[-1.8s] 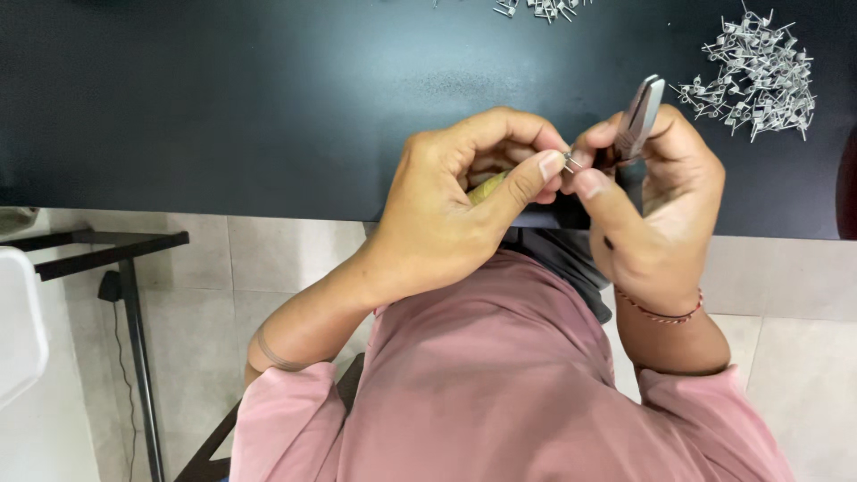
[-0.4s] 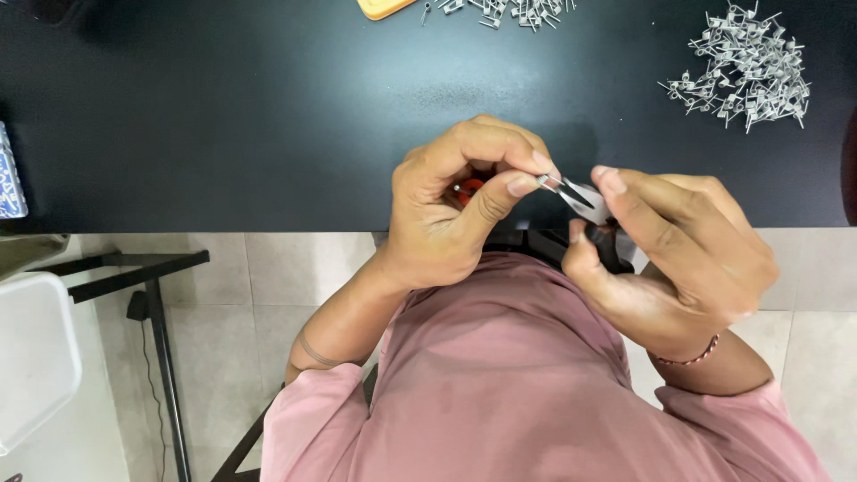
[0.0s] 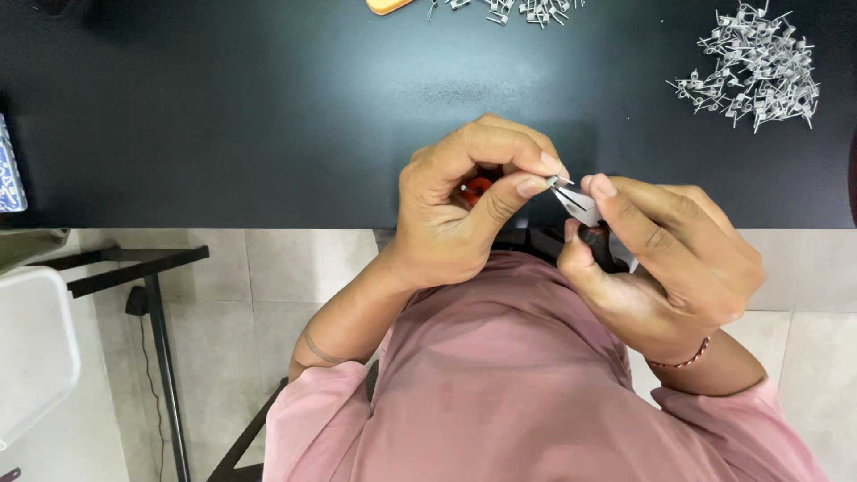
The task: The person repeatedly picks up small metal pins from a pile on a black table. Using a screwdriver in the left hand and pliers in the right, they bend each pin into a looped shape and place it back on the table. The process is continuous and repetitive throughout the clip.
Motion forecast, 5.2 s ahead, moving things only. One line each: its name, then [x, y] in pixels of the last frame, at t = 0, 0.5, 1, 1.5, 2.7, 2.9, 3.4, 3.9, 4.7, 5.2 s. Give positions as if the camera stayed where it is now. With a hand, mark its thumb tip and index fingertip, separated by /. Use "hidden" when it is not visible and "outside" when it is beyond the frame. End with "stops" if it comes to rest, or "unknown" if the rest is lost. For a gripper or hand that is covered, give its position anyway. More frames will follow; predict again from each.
black-handled pliers: [595, 228] [598, 226] [640, 207] [739, 131] [692, 184] [629, 184] [617, 189] [612, 179] [617, 184] [622, 180]
yellow and red screwdriver: [474, 191] [478, 186] [464, 136] [515, 155] [498, 173] [495, 176] [491, 187] [512, 144] hidden hidden
small coiled metal pin: [557, 182] [561, 180] [531, 36] [465, 18] stops
small coiled metal pin: hidden hidden hidden hidden [614, 174] [554, 129] [560, 141] [548, 113] [552, 133] [565, 132]
left hand: [539, 179]/[541, 172] [543, 172]/[552, 166] [522, 93]/[522, 22] [516, 118]/[516, 65] [590, 201]/[610, 173] [544, 159]/[557, 114] [547, 164]/[556, 125] [528, 124]/[537, 106] [519, 146]/[536, 115] [542, 140]/[555, 121]
right hand: [583, 203]/[593, 186] [586, 208]/[605, 189] [623, 200]/[655, 163] [723, 100]/[730, 138] [593, 187]/[644, 172] [593, 199]/[614, 149] [577, 189]/[593, 140] [584, 182]/[579, 141] [593, 183]/[589, 149] [601, 185]/[592, 151]

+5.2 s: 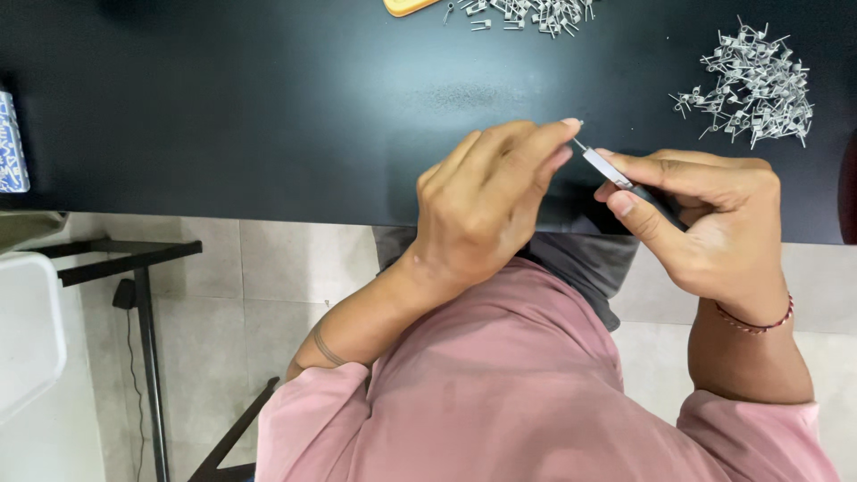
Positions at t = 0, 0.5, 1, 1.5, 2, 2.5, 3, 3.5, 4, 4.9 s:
black-handled pliers: [629, 187] [635, 194] [632, 204] [630, 204] [624, 206] [657, 245] [652, 247] [664, 251] [657, 237] [647, 216]
yellow and red screwdriver: hidden [509, 168] [506, 185] [503, 203] [511, 196] [530, 221] hidden hidden hidden [493, 203]
small coiled metal pin: [577, 138] [585, 152] [577, 165] [579, 171] [573, 168] [582, 207] [586, 217] [589, 215] [580, 220] [565, 187]
left hand: [555, 144]/[570, 126] [569, 163]/[576, 140] [546, 184]/[569, 155] [558, 172]/[594, 156] [563, 166]/[576, 156] [568, 204]/[582, 190] [579, 211]/[590, 197] [576, 220]/[577, 205] [579, 226]/[563, 217] [556, 192]/[553, 182]
right hand: [608, 192]/[601, 159] [607, 196]/[603, 163] [603, 198]/[594, 167] [603, 205]/[598, 172] [596, 210]/[589, 178] [630, 230]/[655, 193] [619, 227]/[639, 209] [631, 230]/[657, 209] [622, 220]/[648, 196] [607, 218]/[627, 180]

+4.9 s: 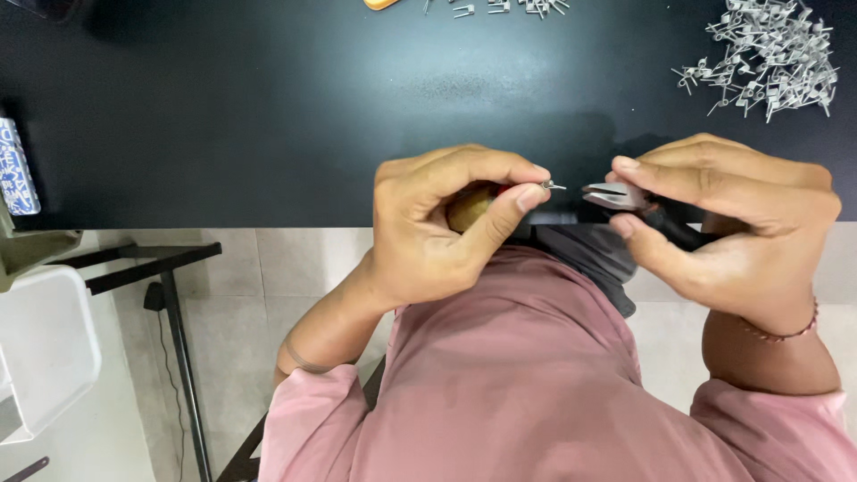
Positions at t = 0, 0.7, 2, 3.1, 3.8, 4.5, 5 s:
black-handled pliers: [645, 208] [628, 210] [620, 241] [596, 234] [606, 236] [613, 233] [605, 226]
small coiled metal pin: [550, 185] [560, 196] [549, 191] [560, 189] [559, 185] [567, 182] [574, 181]
left hand: [541, 191]/[538, 180] [546, 195]/[555, 188] [533, 183]/[536, 179] [541, 185]/[546, 178] [537, 179]/[544, 172] [548, 174]/[562, 168] [549, 176]/[563, 170]
right hand: [603, 211]/[623, 170] [584, 212]/[597, 172] [600, 230]/[609, 191] [586, 205]/[593, 192] [594, 216]/[618, 193] [599, 215]/[631, 189] [594, 204]/[611, 183]

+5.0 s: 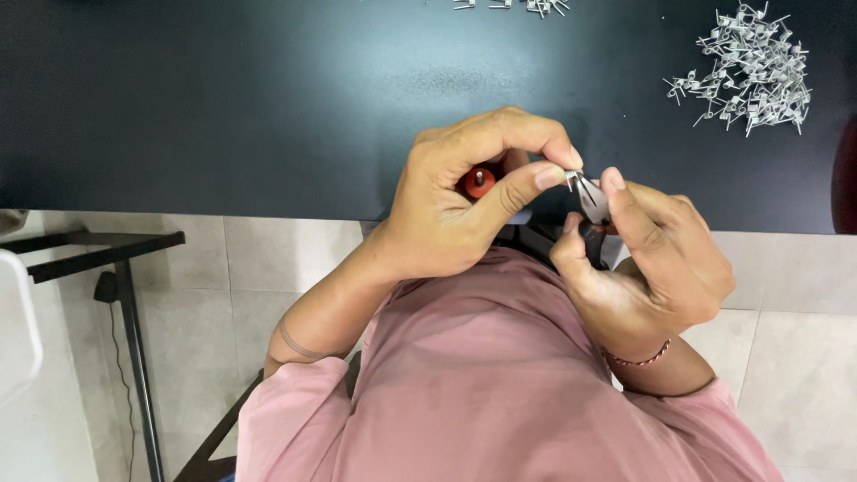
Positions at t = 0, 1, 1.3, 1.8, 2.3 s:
black-handled pliers: [599, 225] [600, 228] [590, 219] [711, 173] [693, 116]
yellow and red screwdriver: [478, 182] [476, 176] [476, 175] [467, 105] [509, 133]
left hand: [555, 170]/[568, 165] [553, 157]/[563, 151] [551, 158]/[565, 152] [509, 77]/outside [538, 126]/[547, 62]
right hand: [586, 203]/[609, 182] [583, 212]/[618, 183] [574, 196]/[602, 175] [681, 169]/[705, 148] [662, 101]/[686, 118]

